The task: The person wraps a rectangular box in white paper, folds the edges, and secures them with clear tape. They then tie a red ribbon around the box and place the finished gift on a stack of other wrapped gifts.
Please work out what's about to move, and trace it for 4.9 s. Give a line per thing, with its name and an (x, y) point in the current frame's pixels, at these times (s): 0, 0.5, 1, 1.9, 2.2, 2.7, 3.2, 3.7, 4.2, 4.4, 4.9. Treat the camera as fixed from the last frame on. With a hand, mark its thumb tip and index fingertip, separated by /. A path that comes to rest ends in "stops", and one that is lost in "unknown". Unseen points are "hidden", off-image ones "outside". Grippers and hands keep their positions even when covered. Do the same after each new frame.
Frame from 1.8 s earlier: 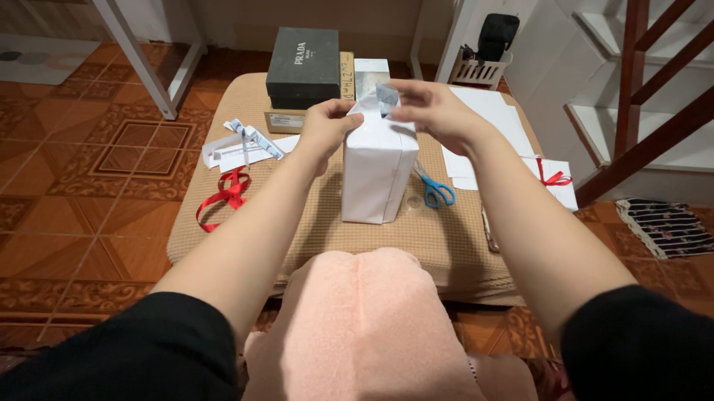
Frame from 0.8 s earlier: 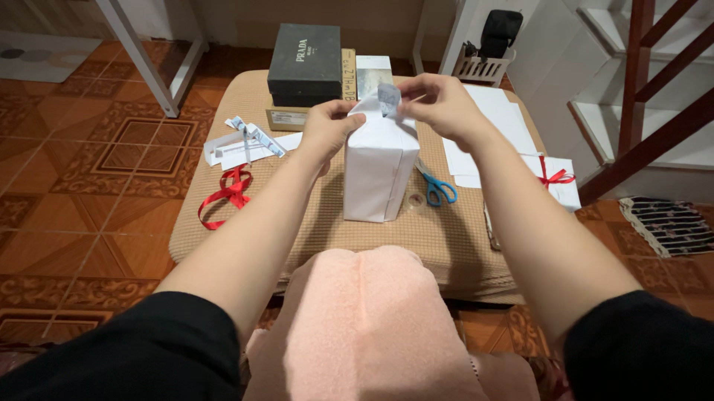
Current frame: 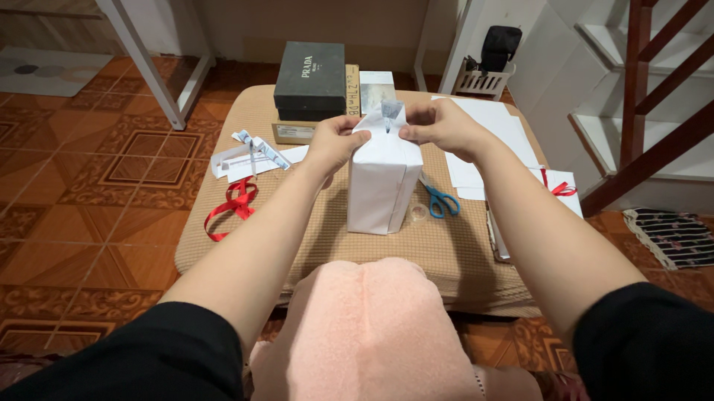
left hand: (369, 134)/(367, 125) (369, 136)/(368, 126) (369, 138)/(369, 129) (366, 136)/(369, 125) (383, 170)/(370, 121) (380, 173)/(373, 134) (377, 176)/(372, 147) (376, 171)/(373, 158) (374, 171)/(371, 158) (374, 170)/(369, 160) (378, 172)/(372, 164)
right hand: (401, 135)/(395, 125) (403, 124)/(399, 115) (394, 122)/(395, 125) (402, 133)/(401, 130) (405, 133)/(401, 127) (417, 142)/(402, 136) (424, 149)/(400, 146) (391, 158)/(377, 147) (383, 150)/(373, 136) (383, 163)/(379, 142) (391, 163)/(390, 145)

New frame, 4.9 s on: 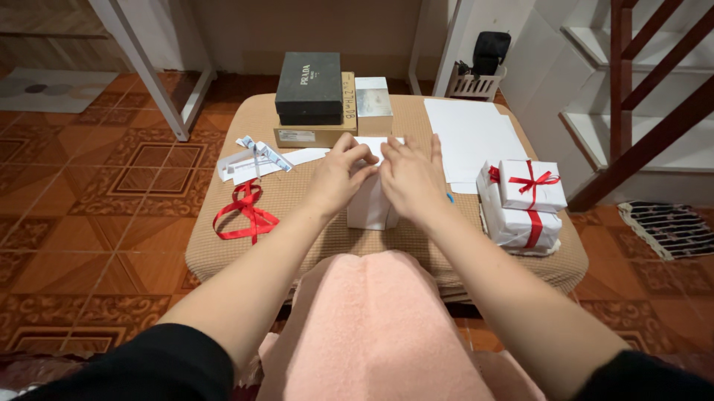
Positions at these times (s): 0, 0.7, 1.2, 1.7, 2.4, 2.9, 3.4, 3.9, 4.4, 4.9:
left hand: (375, 170)/(370, 163) (374, 170)/(368, 164) (375, 171)/(368, 163) (376, 172)/(368, 163) (375, 176)/(366, 168) (373, 178)/(365, 171) (372, 177)/(364, 170) (374, 174)/(366, 166) (365, 179)/(353, 135) (363, 177)/(364, 154)
right hand: (388, 162)/(386, 145) (416, 146)/(408, 130) (394, 166)/(396, 147) (393, 161)/(389, 149) (399, 161)/(400, 135) (402, 141)/(389, 128) (420, 130)/(395, 128) (403, 163)/(390, 156) (400, 176)/(392, 158) (397, 173)/(391, 156)

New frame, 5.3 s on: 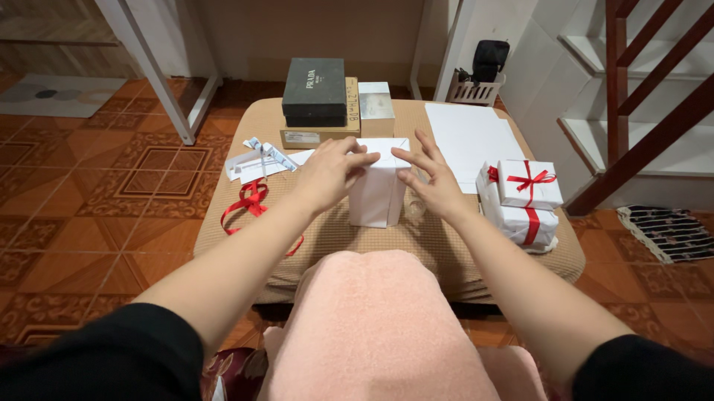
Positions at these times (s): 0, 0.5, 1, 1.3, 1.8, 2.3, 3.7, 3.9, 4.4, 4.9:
tall box wrapped in white paper: (378, 183) (370, 181) (368, 176) (363, 170) (354, 199) (356, 209) stops
roll of clear tape: (412, 209) (412, 209) (412, 209) (412, 209) (412, 209) (412, 209) (380, 178) (383, 179) (370, 174) (359, 180)
left hand: (362, 174)/(376, 160) (359, 167)/(371, 160) (352, 165)/(364, 144) (337, 141)/(344, 123) (336, 161)/(344, 157) (334, 162)/(335, 151) (384, 183)/(377, 173) (388, 183)/(381, 174) (384, 176)/(377, 170) (371, 170)/(379, 169)
right hand: (396, 178)/(394, 152) (385, 172)/(378, 144) (389, 193)/(399, 163) (393, 171)/(386, 161) (376, 200)/(372, 189) (424, 217)/(418, 210) (408, 178)/(403, 182) (402, 174)/(402, 179) (412, 167)/(411, 171) (416, 161)/(417, 167)

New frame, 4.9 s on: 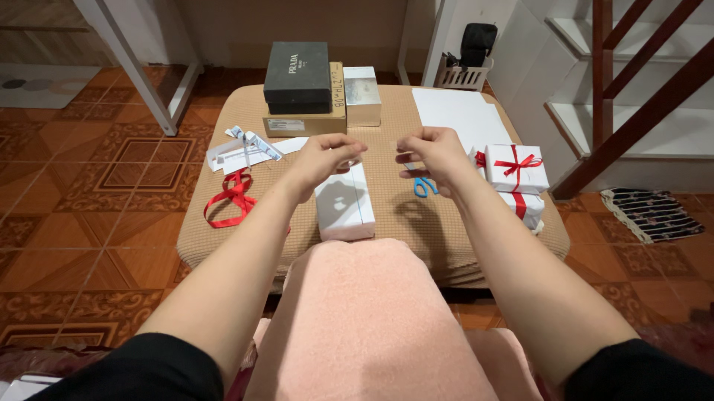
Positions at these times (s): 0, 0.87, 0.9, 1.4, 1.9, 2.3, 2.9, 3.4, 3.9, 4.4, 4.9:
roll of clear tape: (345, 163) (336, 162) (336, 163) (336, 159) (336, 152) (332, 153) (339, 156) (340, 158) (365, 164) (380, 182) (396, 200)
blue-handled scissors: (421, 182) (416, 176) (416, 176) (411, 180) (383, 178) (373, 173) (377, 173) (378, 172) (411, 150) (428, 144) (405, 156)
left hand: (357, 151)/(365, 150) (347, 151)/(348, 154) (347, 150)/(348, 154) (349, 146)/(351, 149) (341, 133)/(346, 134) (338, 141)/(345, 135) (349, 146)/(353, 135) (351, 145)/(352, 131) (385, 168)/(375, 163) (410, 196)/(407, 196) (368, 111)/(376, 142)
right hand: (403, 141)/(404, 147) (427, 182)/(435, 183) (425, 184)/(435, 185) (417, 189)/(430, 192) (390, 190)/(389, 200) (375, 180)/(379, 197) (376, 181)/(384, 194) (375, 183)/(382, 193) (402, 162)/(414, 177) (417, 159)/(429, 175) (398, 175)/(413, 185)

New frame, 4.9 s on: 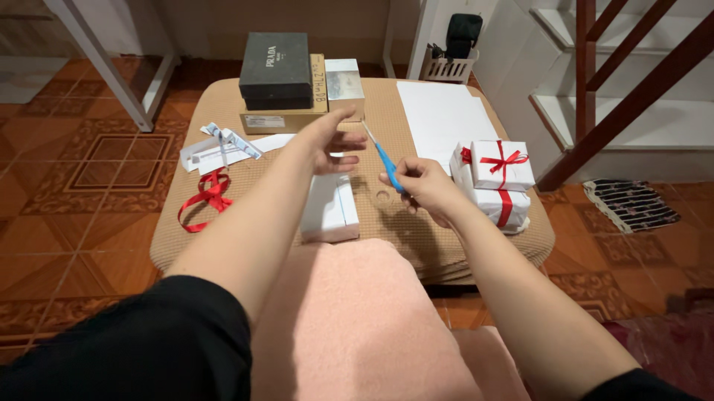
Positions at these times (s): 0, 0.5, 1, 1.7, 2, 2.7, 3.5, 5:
tall box wrapped in white paper: (329, 193) (329, 193) (329, 193) (329, 193) (329, 193) (326, 191) (334, 161) (336, 180)
blue-handled scissors: (385, 159) (360, 210) (372, 200) (390, 244) stops
left hand: (350, 108)/(359, 140) (347, 123)/(345, 133) (316, 114)/(318, 123) (310, 144)/(309, 148) (324, 147)/(323, 149) (307, 170)/(298, 175) (324, 184)/(295, 138) (323, 193)/(324, 153)
right hand: (382, 176)/(397, 185) (373, 193)/(391, 199) (386, 189)/(397, 199) (408, 171)/(408, 160) (342, 160)/(340, 143) (351, 151)/(352, 149) (384, 144)/(387, 141) (378, 118)/(377, 122)

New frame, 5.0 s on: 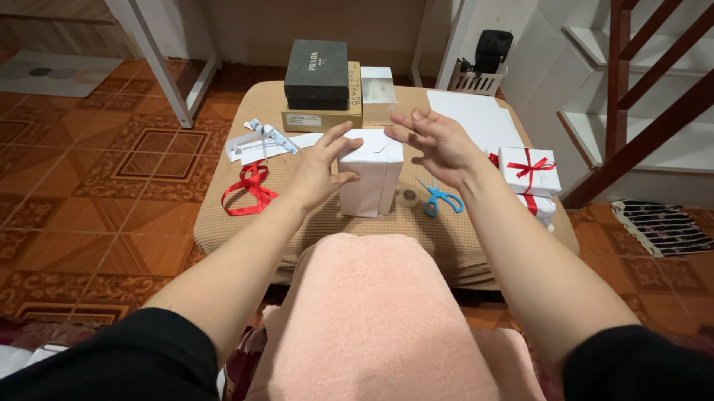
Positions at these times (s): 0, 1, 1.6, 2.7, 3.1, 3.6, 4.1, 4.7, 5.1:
left hand: (357, 181)/(360, 145) (363, 174)/(349, 126) (363, 175)/(360, 140) (362, 174)/(361, 142) (360, 175)/(357, 139) (358, 173)/(358, 139) (359, 175)/(357, 155) (357, 170)/(363, 141) (357, 170)/(352, 145)
right hand: (414, 114)/(413, 119) (386, 135)/(383, 133) (389, 142)/(393, 147) (393, 142)/(402, 114) (373, 163)/(365, 153) (385, 166)/(383, 148) (396, 164)/(395, 147) (361, 151)/(364, 125) (380, 164)/(394, 116)

